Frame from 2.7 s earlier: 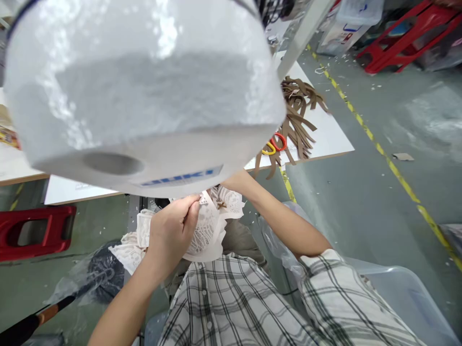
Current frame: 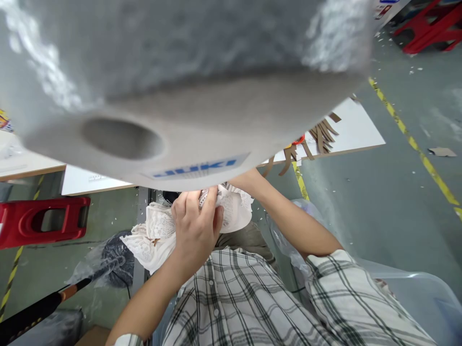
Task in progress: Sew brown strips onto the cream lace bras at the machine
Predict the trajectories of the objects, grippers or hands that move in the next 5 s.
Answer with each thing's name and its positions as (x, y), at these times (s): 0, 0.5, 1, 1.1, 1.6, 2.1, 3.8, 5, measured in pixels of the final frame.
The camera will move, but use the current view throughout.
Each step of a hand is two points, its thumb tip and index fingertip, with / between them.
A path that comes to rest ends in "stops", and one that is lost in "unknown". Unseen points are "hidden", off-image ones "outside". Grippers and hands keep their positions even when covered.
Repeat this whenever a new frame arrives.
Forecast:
cream lace bra: (225, 210) (229, 209) (229, 208) (225, 209) (214, 213) (215, 211) (243, 203) hidden
left hand: (219, 208)/(215, 185) (218, 207)/(217, 183) (212, 208)/(206, 190) (206, 204)/(196, 189) (192, 195)/(195, 198) (189, 197)/(192, 199) (184, 203)/(188, 193) (230, 227)/(236, 229)

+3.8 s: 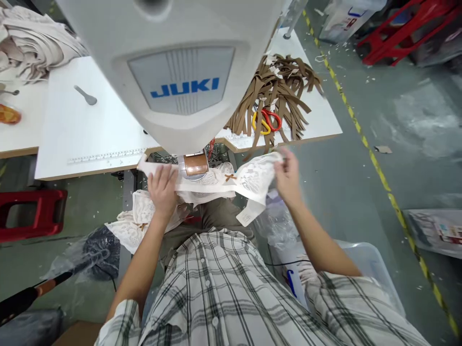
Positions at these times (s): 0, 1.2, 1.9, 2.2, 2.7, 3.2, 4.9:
cream lace bra: hidden (231, 224) (220, 210) (220, 216) (212, 225) (217, 207) (198, 203)
brown fabric strip: hidden hidden (274, 122) (245, 188) (231, 187) (223, 163) hidden
left hand: (172, 183)/(175, 175) (215, 194)/(220, 199) (212, 190)/(211, 192) (205, 191)/(213, 186) (225, 210)/(226, 225) (217, 182)/(226, 176) (195, 165)/(201, 162)

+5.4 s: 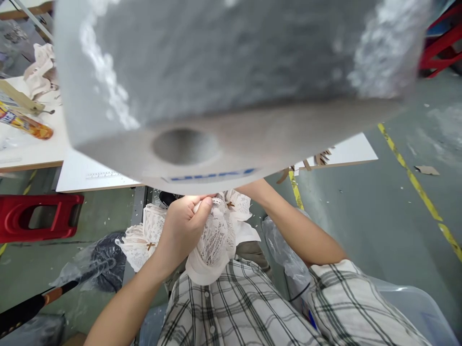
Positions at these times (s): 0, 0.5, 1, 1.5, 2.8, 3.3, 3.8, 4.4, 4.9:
cream lace bra: (213, 244) (216, 243) (215, 237) (214, 234) (209, 229) (212, 228) (213, 227) (211, 224) (210, 223)
left hand: (211, 199)/(218, 197) (209, 201)/(215, 198) (198, 207)/(205, 201) (193, 206)/(201, 200) (197, 199)/(203, 195) (198, 198)/(202, 193) (195, 198)/(201, 194) (190, 198)/(195, 195) (185, 198)/(190, 194)

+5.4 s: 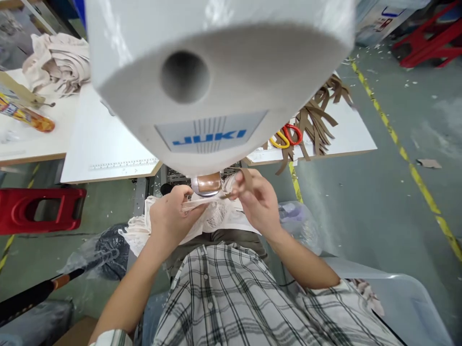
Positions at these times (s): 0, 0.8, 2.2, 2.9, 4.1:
cream lace bra: (213, 213) (213, 272) (210, 250) (220, 252) (211, 221)
brown fabric strip: (244, 180) (198, 225) hidden hidden hidden
brown fabric strip: hidden hidden (269, 142) (224, 194) hidden
left hand: (198, 199)/(190, 195) (180, 248)/(188, 253) (203, 220)/(193, 225) (227, 230)/(213, 246) (201, 197)/(209, 188)
right hand: (240, 194)/(236, 195) (226, 242)/(221, 233) (267, 129)/(266, 147) (221, 218)/(216, 218) (216, 157)/(221, 158)

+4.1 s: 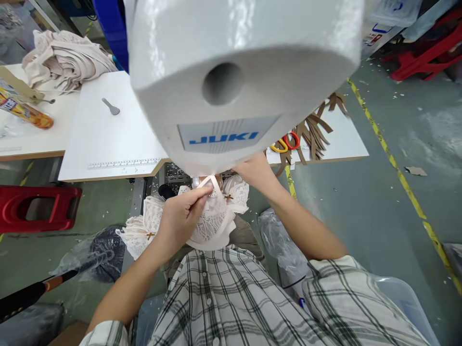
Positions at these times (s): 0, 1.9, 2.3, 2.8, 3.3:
cream lace bra: (213, 221) (222, 212) (222, 211) (224, 209) (219, 207)
left hand: (203, 197)/(211, 188) (206, 189)/(212, 182) (205, 191)/(210, 184) (202, 192)/(207, 183) (195, 191)/(199, 183)
right hand: (219, 158)/(223, 160) (216, 153)/(223, 157) (215, 153)/(221, 157) (216, 153)/(216, 155) (214, 154)/(214, 156)

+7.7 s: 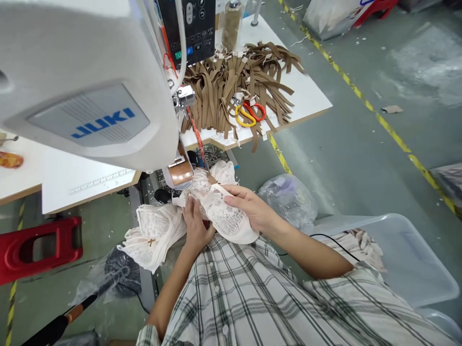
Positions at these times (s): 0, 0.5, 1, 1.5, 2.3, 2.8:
cream lace bra: (227, 215) (220, 218) (228, 218) (221, 224) (228, 220) (250, 228)
brown fabric strip: (212, 179) (197, 185) (206, 223) (197, 223) (207, 223) (244, 184)
left hand: (213, 219)/(199, 201) (185, 198)/(198, 204) (182, 238)/(184, 257) (163, 216)/(173, 242) (190, 231)/(201, 246) (214, 218)/(216, 208)
right hand: (223, 199)/(213, 190) (218, 209)/(210, 209) (230, 202)/(222, 208) (217, 224)/(207, 217) (223, 216)/(216, 213) (279, 196)/(258, 181)

